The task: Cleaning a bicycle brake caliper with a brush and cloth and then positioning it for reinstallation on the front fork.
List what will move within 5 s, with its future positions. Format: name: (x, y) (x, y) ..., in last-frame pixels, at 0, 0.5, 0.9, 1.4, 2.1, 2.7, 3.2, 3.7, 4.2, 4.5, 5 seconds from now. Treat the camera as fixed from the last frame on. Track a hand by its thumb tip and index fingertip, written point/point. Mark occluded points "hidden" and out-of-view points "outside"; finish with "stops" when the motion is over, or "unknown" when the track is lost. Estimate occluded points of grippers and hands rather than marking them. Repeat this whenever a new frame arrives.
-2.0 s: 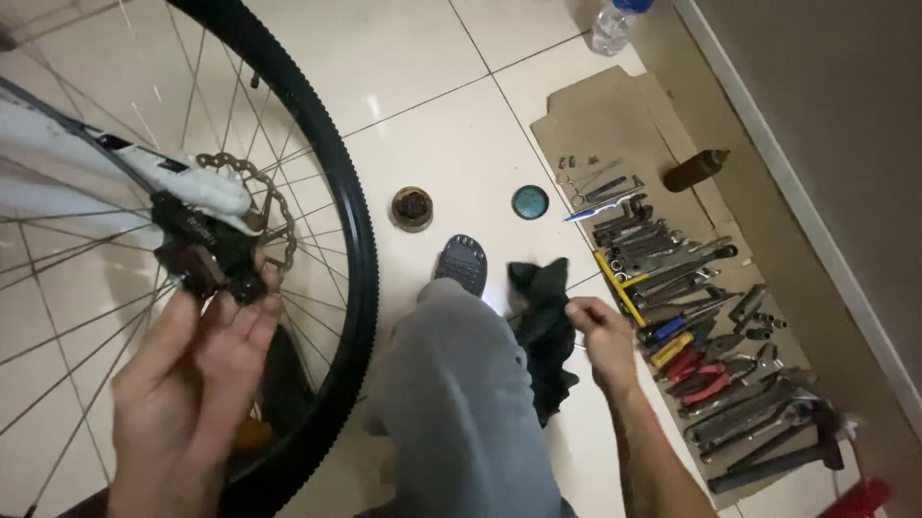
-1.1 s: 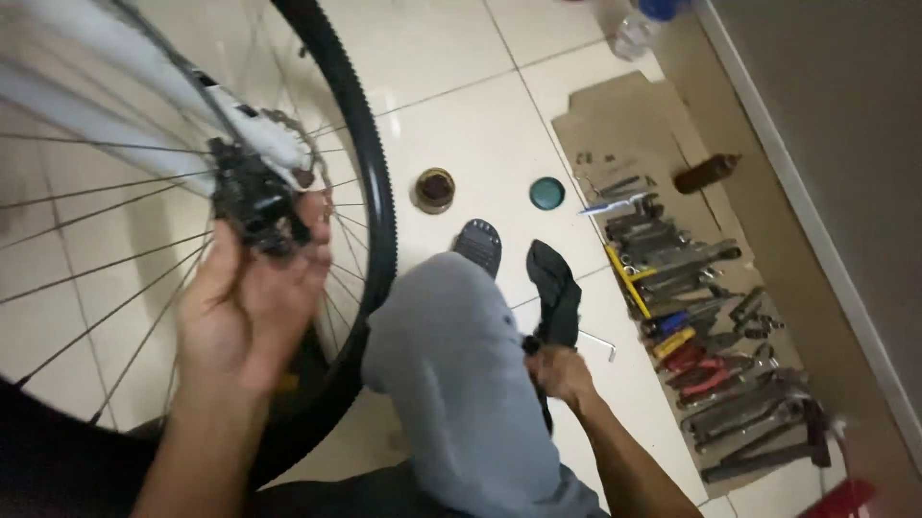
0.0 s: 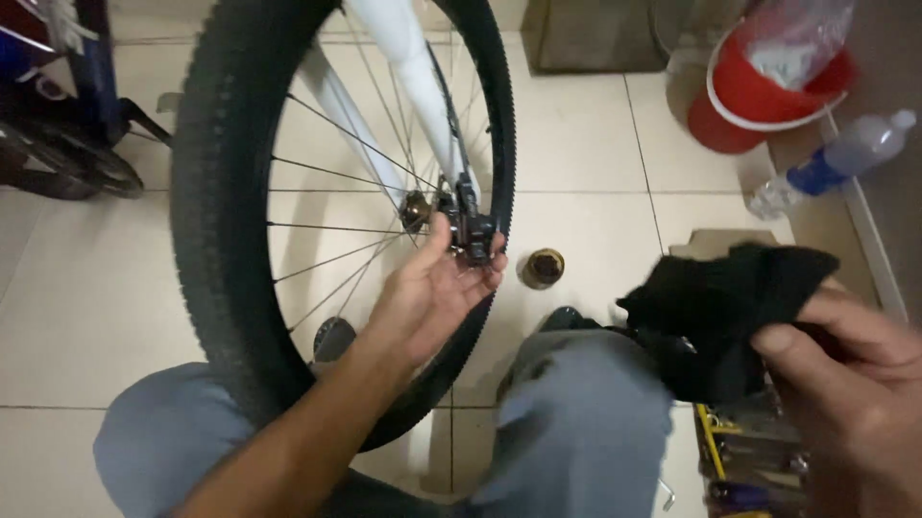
black brake caliper: (470, 227) (441, 229) (443, 239) (451, 250) (440, 242) (443, 234) (437, 238) (433, 231) (444, 229) (445, 229) (454, 228)
black cloth: (713, 319) (453, 245) (468, 231) (468, 249) (471, 249) (472, 242) (449, 229) (491, 215) (474, 296) (470, 308) (474, 303)
left hand: (443, 216)/(486, 225) (433, 218)/(468, 229) (430, 209)/(457, 231) (440, 231)/(462, 232) (437, 225)/(452, 225) (456, 237)/(435, 225) (456, 239)/(436, 223) (443, 235)/(426, 223) (448, 238)/(433, 221) (457, 239)/(433, 226) (443, 222)/(441, 226)
right hand: (759, 326)/(745, 298) (442, 233)/(455, 218) (436, 245)/(464, 190) (474, 257)/(469, 256) (469, 224)/(485, 213) (463, 196)/(463, 194) (447, 217)/(445, 192) (509, 169)/(505, 175) (473, 255)/(484, 255) (457, 278)/(476, 252) (478, 248)/(480, 246)

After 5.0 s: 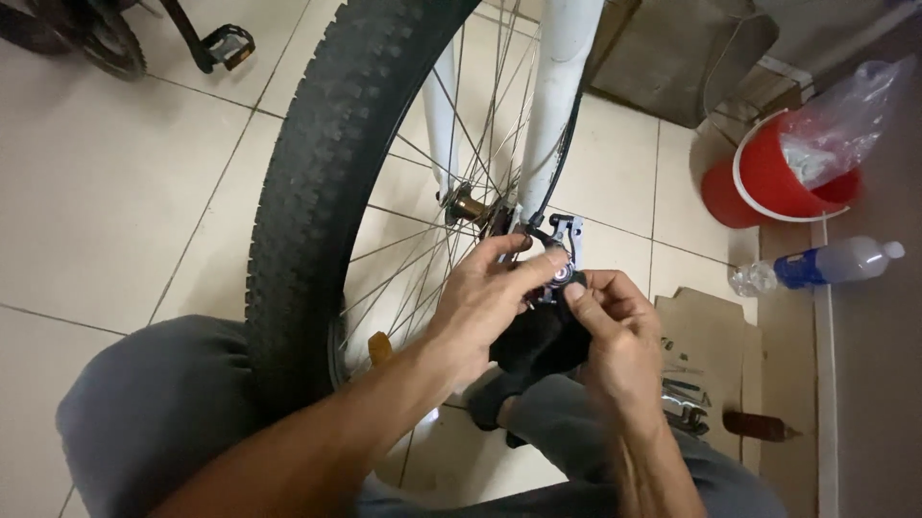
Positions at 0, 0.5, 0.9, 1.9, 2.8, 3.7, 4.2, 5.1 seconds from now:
black brake caliper: (559, 259) (568, 262) (578, 263) (566, 256) (562, 250) (556, 259) (555, 262) (552, 270)
black cloth: (545, 338) (556, 339) (547, 339) (553, 311) (553, 291) (580, 262) (544, 252) (533, 242)
left hand: (568, 257)/(528, 245) (545, 261)/(545, 250) (558, 268)/(554, 259) (552, 276)/(536, 258) (556, 282)/(543, 258) (550, 275)/(538, 253) (552, 276)/(542, 255) (560, 282)/(550, 260)
right hand: (566, 282)/(567, 280) (593, 306)/(603, 301) (571, 304)/(592, 305) (567, 282)/(590, 260) (557, 251)/(565, 250) (601, 235)/(608, 233) (571, 240)/(565, 223) (547, 223)/(549, 203)

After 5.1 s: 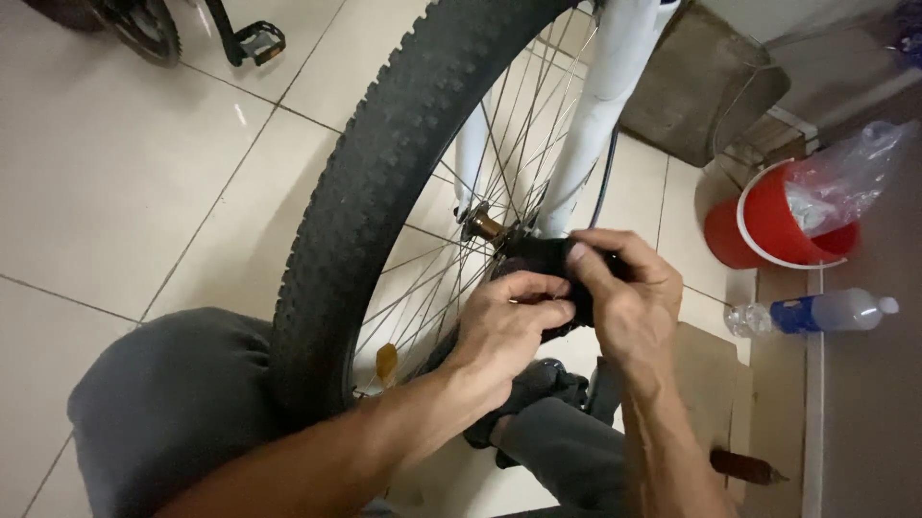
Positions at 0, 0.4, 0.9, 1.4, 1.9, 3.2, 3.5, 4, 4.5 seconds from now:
black cloth: (555, 266) (548, 265) (553, 264) (559, 250) (559, 265) (570, 243) (567, 248) (589, 255) (601, 269)
left hand: (579, 308)/(569, 286) (578, 308)/(567, 286) (570, 307)/(564, 282) (570, 305)/(564, 281) (578, 312)/(568, 287) (574, 310)/(567, 287) (570, 314)/(570, 287) (556, 296)/(546, 283) (578, 304)/(555, 269)
right hand: (571, 249)/(574, 230) (565, 248)/(577, 233) (589, 267)/(591, 252) (605, 263)/(617, 235) (588, 262)/(606, 253) (609, 250)/(621, 224) (590, 254)/(612, 234) (629, 252)/(618, 244) (605, 259)/(622, 252)

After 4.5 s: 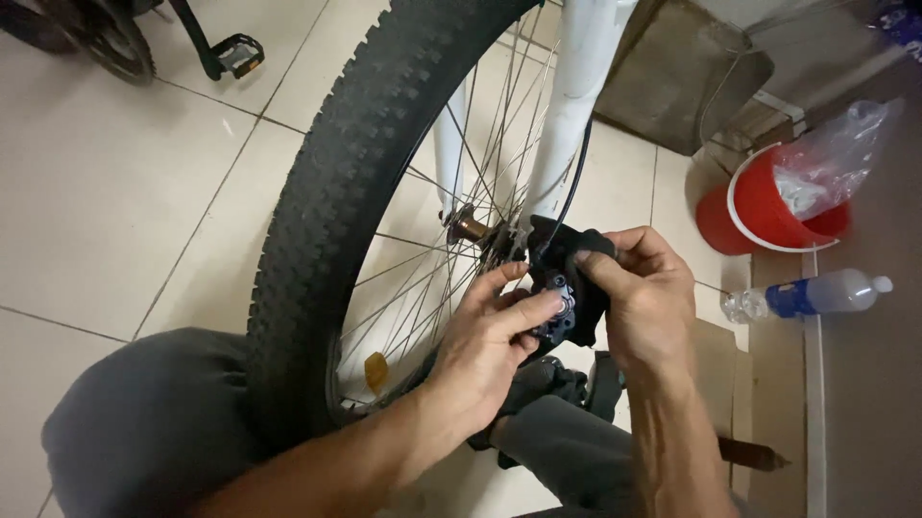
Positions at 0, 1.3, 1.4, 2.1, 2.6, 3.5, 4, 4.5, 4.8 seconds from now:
black brake caliper: (553, 304) (542, 292) (540, 290) (534, 281) (536, 282) (538, 283) (543, 286) (537, 283) (528, 279)
black cloth: (579, 266) (572, 263) (571, 262) (582, 275) (587, 264) (569, 313) (563, 313) (563, 306) (584, 310)
left hand: (555, 303)/(532, 269) (535, 257)/(544, 284) (534, 256)/(542, 283) (516, 249)/(547, 282) (516, 252)/(544, 283) (513, 253)/(541, 282) (521, 253)/(545, 271) (517, 248)/(545, 273) (504, 247)/(538, 281)
right hand: (582, 256)/(598, 248) (574, 254)/(589, 242) (569, 254)/(591, 239) (583, 272)/(596, 253) (600, 251)/(629, 235) (576, 285)/(572, 251) (579, 288)/(558, 271) (558, 285)/(577, 250) (620, 306)/(619, 271)

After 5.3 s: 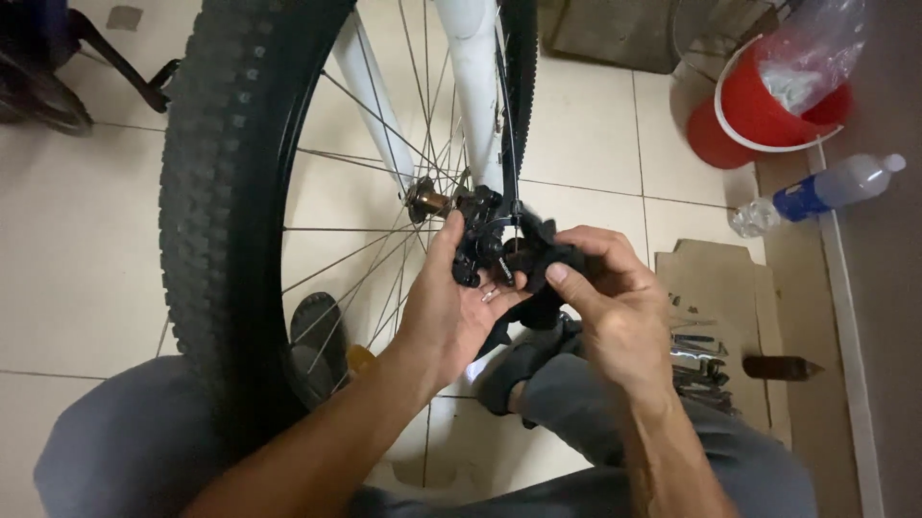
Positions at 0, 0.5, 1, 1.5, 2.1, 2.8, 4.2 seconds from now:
black brake caliper: (483, 237) (498, 244) (493, 243) (493, 241) (499, 248) (498, 240) (528, 234)
black cloth: (542, 281) (537, 284) (527, 278) (507, 274) (528, 260) (498, 265) (535, 302)
left hand: (454, 208)/(495, 233) (478, 209)/(505, 220) (472, 213)/(504, 220) (478, 212)/(504, 213) (477, 217)/(499, 208) (474, 229)/(477, 214) (504, 249)/(497, 211)
right hand: (552, 272)/(562, 238) (524, 276)/(535, 252) (521, 266)/(538, 246) (504, 264)/(493, 249) (528, 244)/(531, 222) (490, 278)/(514, 228) (561, 279)/(573, 266)

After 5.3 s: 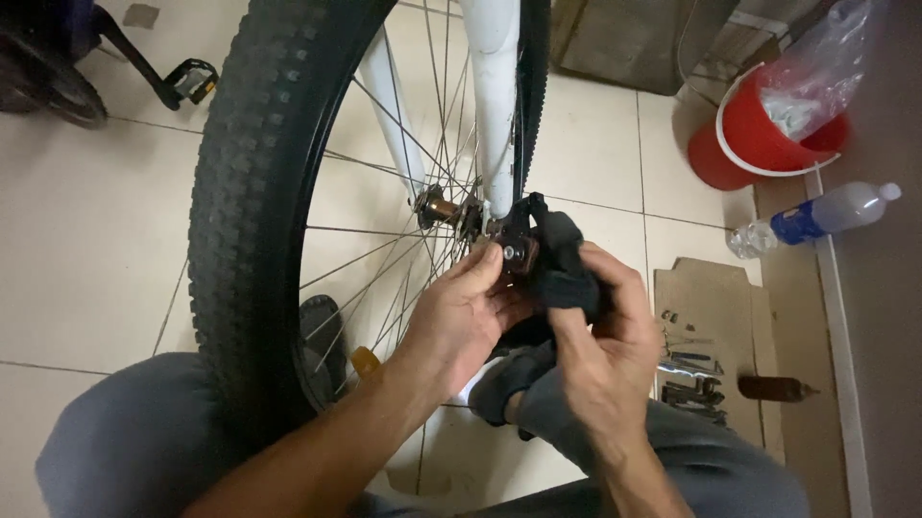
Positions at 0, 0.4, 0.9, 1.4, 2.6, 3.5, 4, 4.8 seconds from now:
black brake caliper: (521, 245) (526, 246) (536, 229) (560, 216) (621, 124) (613, 120) (595, 191) (520, 245)
black cloth: (562, 282) (551, 299) (580, 322) (555, 358) (547, 416) stops
left hand: (499, 251)/(521, 236) (506, 251)/(517, 234) (499, 229)/(524, 245) (518, 214)/(580, 234) (572, 109)/(650, 133) (560, 109)/(640, 131) (558, 174)/(611, 179) (512, 208)/(553, 225)
right hand: (557, 294)/(576, 255) (561, 269)/(568, 251) (612, 315)/(622, 293) (481, 425)/(458, 381) (753, 423)/(747, 420) (752, 412)/(750, 407) (688, 400)/(685, 401) (557, 486)/(548, 471)

